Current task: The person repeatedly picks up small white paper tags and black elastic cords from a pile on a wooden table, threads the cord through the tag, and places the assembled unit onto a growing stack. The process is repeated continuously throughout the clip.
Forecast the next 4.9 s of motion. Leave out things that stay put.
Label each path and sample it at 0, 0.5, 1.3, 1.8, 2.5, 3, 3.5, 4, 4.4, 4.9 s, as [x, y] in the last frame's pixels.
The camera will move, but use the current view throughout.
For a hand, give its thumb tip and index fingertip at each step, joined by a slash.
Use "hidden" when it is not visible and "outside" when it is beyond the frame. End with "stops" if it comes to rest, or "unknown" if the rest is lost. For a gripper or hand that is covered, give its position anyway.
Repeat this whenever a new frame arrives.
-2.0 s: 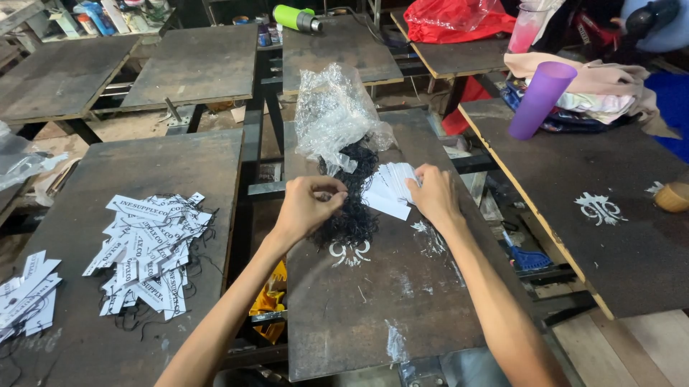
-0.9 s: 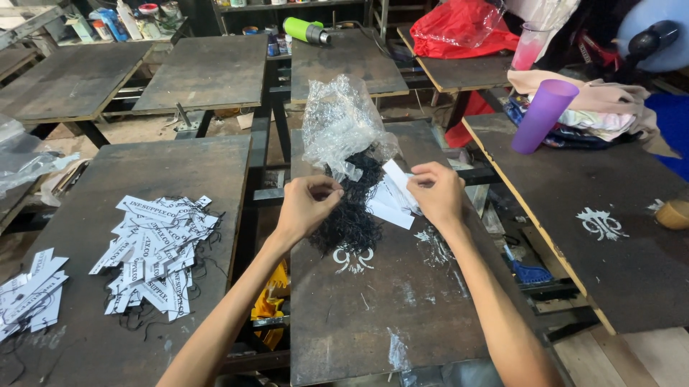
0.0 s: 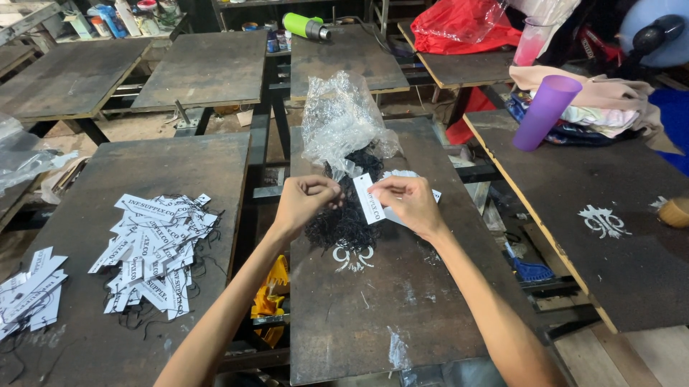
white printed paper tag: [368, 199] [365, 202] [368, 204] [379, 220] [366, 189] [348, 171] [242, 167] [157, 203] [154, 210] [160, 215]
black elastic cord: hidden hidden hidden [359, 200] [364, 175] [348, 164] [222, 152] hidden hidden hidden
left hand: [339, 191]/[342, 187] [347, 191]/[350, 188] [347, 189]/[352, 189] [360, 202]/[363, 198] [337, 183]/[341, 182] [317, 167]/[321, 165] [224, 148]/[222, 140] [155, 182]/[143, 178] [116, 202]/[124, 197] [178, 162]/[178, 162]
right hand: [376, 192]/[368, 188] [368, 201]/[364, 187] [368, 202]/[362, 189] [367, 198]/[362, 194] [401, 167]/[399, 164] [417, 161]/[414, 161] [407, 175]/[406, 168] [414, 173]/[413, 169] [408, 180]/[407, 179] [384, 220]/[383, 219]

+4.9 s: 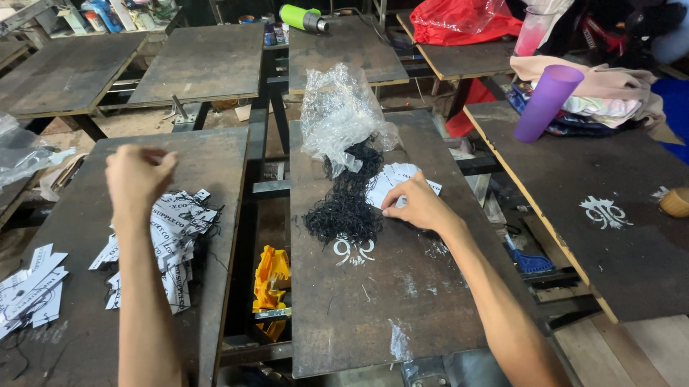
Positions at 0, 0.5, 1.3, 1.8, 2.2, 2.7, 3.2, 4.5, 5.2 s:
left hand: [174, 156]/[174, 157] [294, 174]/[293, 168] [360, 222]/[364, 207] [339, 213]/[346, 206] [354, 202]/[352, 192] [352, 214]/[354, 206] [351, 195]/[355, 193] [336, 191]/[333, 186] [327, 182]/[328, 179]
right hand: [383, 213]/[382, 212] [383, 215]/[386, 218] [388, 167]/[383, 172] [408, 154]/[404, 157] [399, 159]/[397, 160] [411, 153]/[413, 150] [390, 166]/[390, 161] stops

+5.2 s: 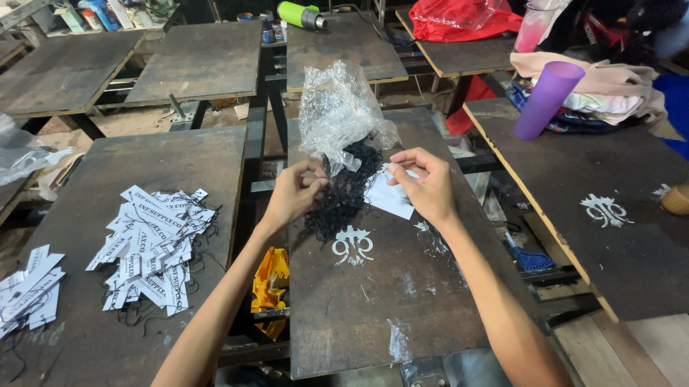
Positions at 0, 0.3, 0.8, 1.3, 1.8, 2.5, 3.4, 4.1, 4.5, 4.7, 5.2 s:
white printed paper tag: hidden hidden hidden hidden hidden [399, 174] [366, 185] [374, 191] [378, 196] [372, 190] [351, 173]
black elastic cord: [375, 176] [376, 172] [387, 173] [368, 191] [365, 191] [343, 182] [343, 181] [350, 188] [358, 191] [361, 181] [355, 168]
left hand: [326, 181]/[327, 178] [338, 186]/[340, 182] [335, 206]/[337, 190] [374, 206]/[372, 181] [360, 192]/[361, 182] [342, 183]/[344, 174] [344, 181]/[348, 174] [349, 186]/[353, 183] [353, 190]/[358, 188] [347, 184]/[350, 183] [329, 171]/[333, 167]
right hand: [393, 167]/[394, 161] [409, 155]/[408, 151] [426, 147]/[427, 142] [369, 192]/[371, 178] [380, 178]/[382, 170] [398, 179]/[403, 168] [364, 191]/[363, 177] [364, 189]/[362, 181] [362, 189]/[364, 188] [371, 178]/[375, 179] [399, 160]/[402, 159]

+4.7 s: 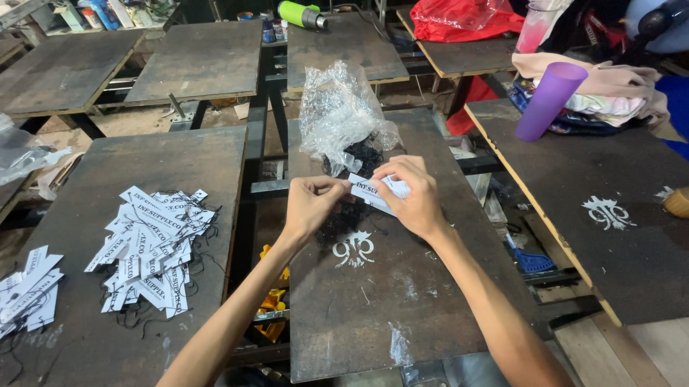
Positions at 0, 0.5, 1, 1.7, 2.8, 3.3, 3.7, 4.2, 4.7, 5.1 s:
white printed paper tag: [372, 191] [351, 173] [327, 157] [293, 142] [141, 198] stops
black elastic cord: [361, 182] [355, 169] [326, 157] [285, 140] hidden hidden hidden hidden hidden hidden
black elastic cord: hidden hidden hidden hidden hidden hidden hidden [376, 189] [355, 190] [357, 185]
left hand: [347, 185]/[350, 184] [329, 171]/[333, 168] [302, 154]/[305, 152] [266, 136]/[268, 134] [107, 189]/[104, 189] [121, 154]/[122, 154] [253, 165]/[252, 163] [316, 172]/[322, 170] [357, 196]/[358, 178] [359, 187]/[355, 174]
right hand: [371, 179]/[375, 180] [399, 161]/[402, 160] [408, 156]/[412, 155] [382, 188]/[381, 184] [396, 179]/[395, 178] [393, 185]/[392, 184] [376, 211]/[376, 213] [376, 188]/[381, 188] [355, 188]/[352, 190] [359, 182]/[357, 181]

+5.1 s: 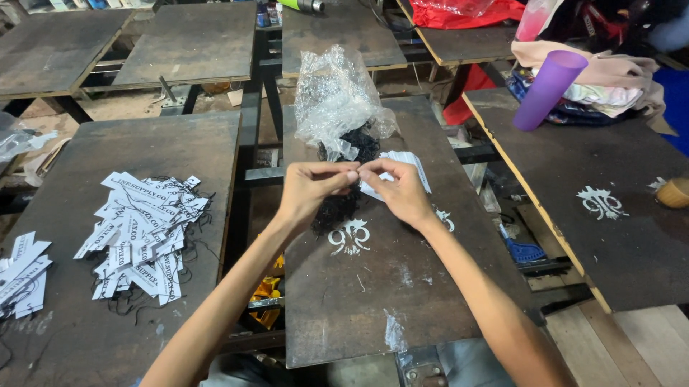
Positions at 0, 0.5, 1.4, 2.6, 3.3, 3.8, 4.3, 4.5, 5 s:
white printed paper tag: hidden hidden hidden [386, 165] [371, 172] [365, 181] [360, 189] stops
black elastic cord: [357, 174] [339, 167] [300, 139] [339, 176] [348, 190] [337, 177] stops
left hand: [360, 176]/[356, 163] [337, 159]/[337, 148] [288, 128]/[285, 113] [337, 169]/[337, 163] [348, 187]/[347, 180] [336, 179]/[337, 171] [341, 180]/[347, 176] stops
right hand: [359, 172]/[357, 170] [346, 188]/[342, 185] [403, 167]/[404, 161] [398, 165]/[401, 148] [385, 173]/[378, 169] [374, 182]/[368, 166] [367, 182]/[353, 171] [368, 181]/[355, 171] [373, 182]/[357, 174]

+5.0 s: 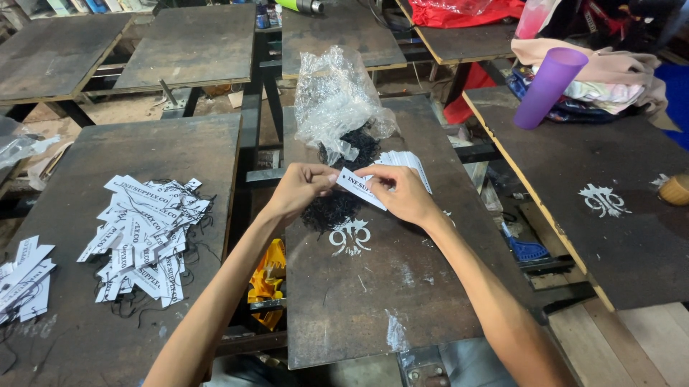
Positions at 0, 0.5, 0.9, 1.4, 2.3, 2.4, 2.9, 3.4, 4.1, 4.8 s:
white printed paper tag: [362, 188] [367, 192] [369, 196] [364, 176] [344, 155] [342, 152] [330, 147] [315, 137] [246, 124] [145, 187]
black elastic cord: [338, 177] [347, 184] [352, 186] [355, 167] [353, 150] [347, 149] [328, 145] [313, 140] [241, 123] hidden
left hand: [340, 179]/[346, 176] [348, 183]/[352, 177] [349, 189]/[352, 185] [337, 174]/[340, 173] [314, 152]/[318, 150] [311, 152]/[316, 150] [297, 146]/[302, 146] [286, 139]/[290, 138] [218, 122]/[222, 122] [127, 162]/[115, 177]
right hand: [371, 181]/[355, 172] [358, 184]/[352, 173] [360, 184]/[355, 184] [375, 165]/[376, 163] [398, 147]/[396, 145] [400, 146]/[398, 143] [406, 142]/[404, 141] [405, 146]/[404, 145] [391, 162]/[389, 154] [393, 161]/[390, 158]

